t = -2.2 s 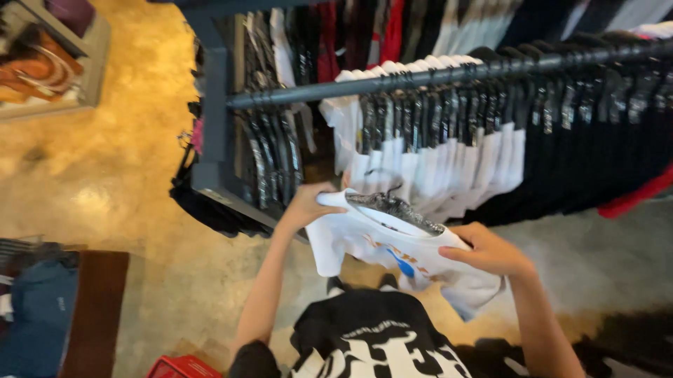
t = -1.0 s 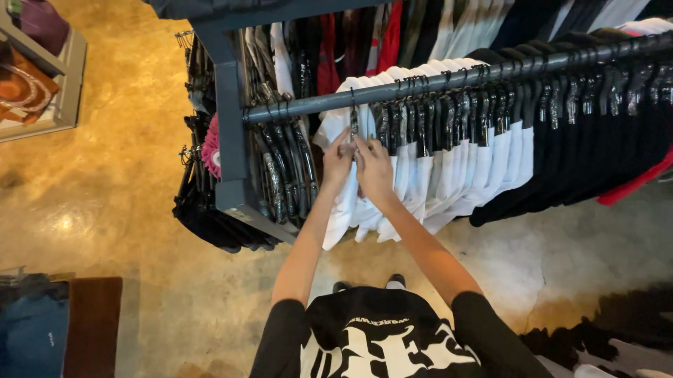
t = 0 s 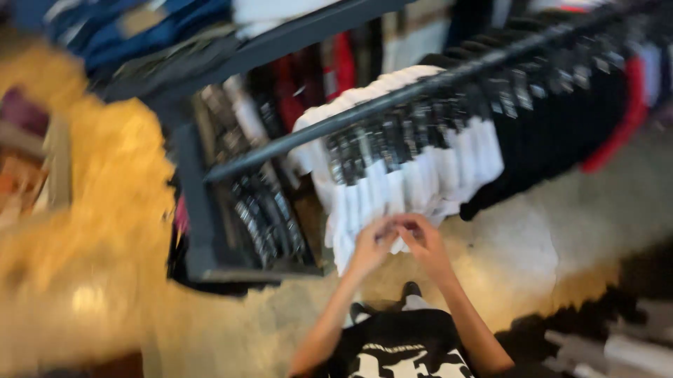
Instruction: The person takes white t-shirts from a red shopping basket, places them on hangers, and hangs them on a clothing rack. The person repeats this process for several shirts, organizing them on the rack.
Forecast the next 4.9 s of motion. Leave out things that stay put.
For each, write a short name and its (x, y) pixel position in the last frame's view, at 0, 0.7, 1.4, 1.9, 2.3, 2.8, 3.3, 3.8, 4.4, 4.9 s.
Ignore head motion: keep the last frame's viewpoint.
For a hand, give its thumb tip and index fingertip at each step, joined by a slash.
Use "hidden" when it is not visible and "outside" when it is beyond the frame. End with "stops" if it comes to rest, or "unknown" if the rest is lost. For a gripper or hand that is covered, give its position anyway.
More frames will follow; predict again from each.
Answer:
left hand: (396, 231)/(395, 218) (602, 317)/(612, 301) outside outside outside outside outside outside outside outside
right hand: (401, 229)/(398, 218) (628, 319)/(626, 313) outside outside outside outside outside outside outside outside

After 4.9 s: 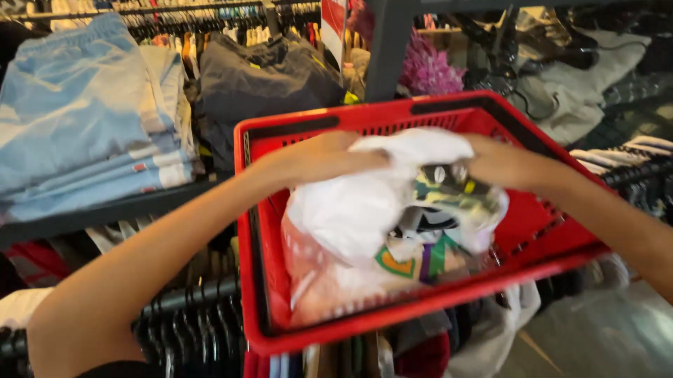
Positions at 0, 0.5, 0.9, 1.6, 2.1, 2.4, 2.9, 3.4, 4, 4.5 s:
white t-shirt with black print and camo tag: (394, 194) (526, 264) outside outside outside outside outside outside outside outside
left hand: (372, 165)/(378, 157) (361, 320)/(395, 245) outside outside outside outside outside outside outside outside
right hand: (451, 170)/(430, 159) (611, 258)/(590, 236) outside outside outside outside outside outside outside outside

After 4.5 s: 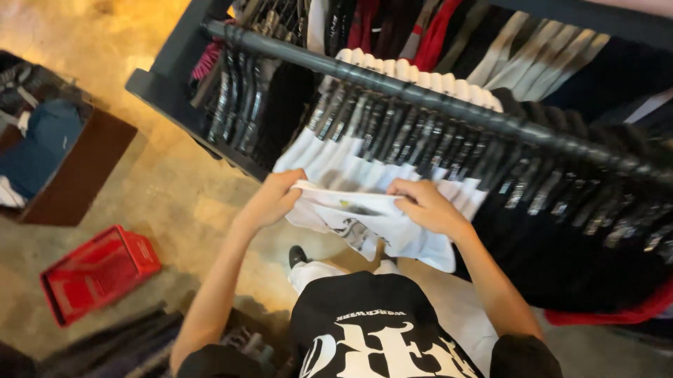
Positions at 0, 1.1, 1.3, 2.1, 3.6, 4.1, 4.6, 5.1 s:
white t-shirt with black print and camo tag: (363, 220) (257, 172) (251, 165) (263, 167) (289, 201) (256, 186) (260, 207) (256, 206)
black plastic hanger: hidden (269, 94) (276, 91) (361, 210) (386, 225) (348, 219) (317, 172) (254, 148)
left hand: (297, 191)/(302, 188) (250, 144)/(256, 147) (248, 146)/(251, 150) (275, 119)/(270, 126) (330, 167)/(300, 152) (344, 216)/(324, 194) (310, 188)/(297, 154) (240, 156)/(228, 134)
right hand: (398, 201)/(393, 197) (269, 111)/(286, 104) (275, 102)/(290, 95) (366, 243)/(372, 247) (372, 233)/(380, 235) (335, 224)/(339, 206) (301, 263)/(300, 230) (352, 213)/(353, 191)

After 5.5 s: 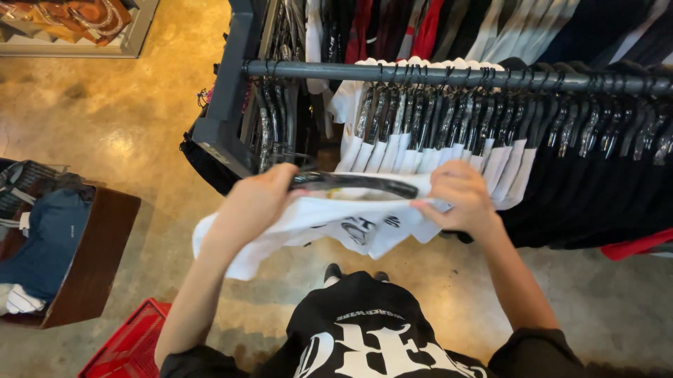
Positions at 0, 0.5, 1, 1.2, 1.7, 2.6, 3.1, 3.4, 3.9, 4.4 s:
white t-shirt with black print and camo tag: (331, 224) (375, 234) (384, 234) (388, 241) (358, 227) (310, 158) (310, 152) (306, 159) stops
black plastic hanger: (310, 181) (372, 194) (405, 203) (402, 205) (346, 175) (320, 112) (319, 118) (320, 112) (320, 112) hidden
left hand: (307, 193)/(290, 179) (353, 208)/(347, 183) (309, 189)/(323, 179) (307, 187)/(315, 181) (329, 188)/(330, 173) (326, 149)/(327, 130) (334, 144)/(330, 125) (337, 154)/(330, 131) (386, 253)/(400, 238) (499, 313)/(521, 304)
right hand: (411, 202)/(427, 195) (387, 208)/(388, 187) (427, 224)/(437, 210) (425, 233)/(429, 224) (350, 185)/(363, 194) (318, 122)/(336, 121) (325, 120)/(333, 123) (336, 134)/(341, 140) (399, 250)/(395, 249) (499, 299)/(495, 292)

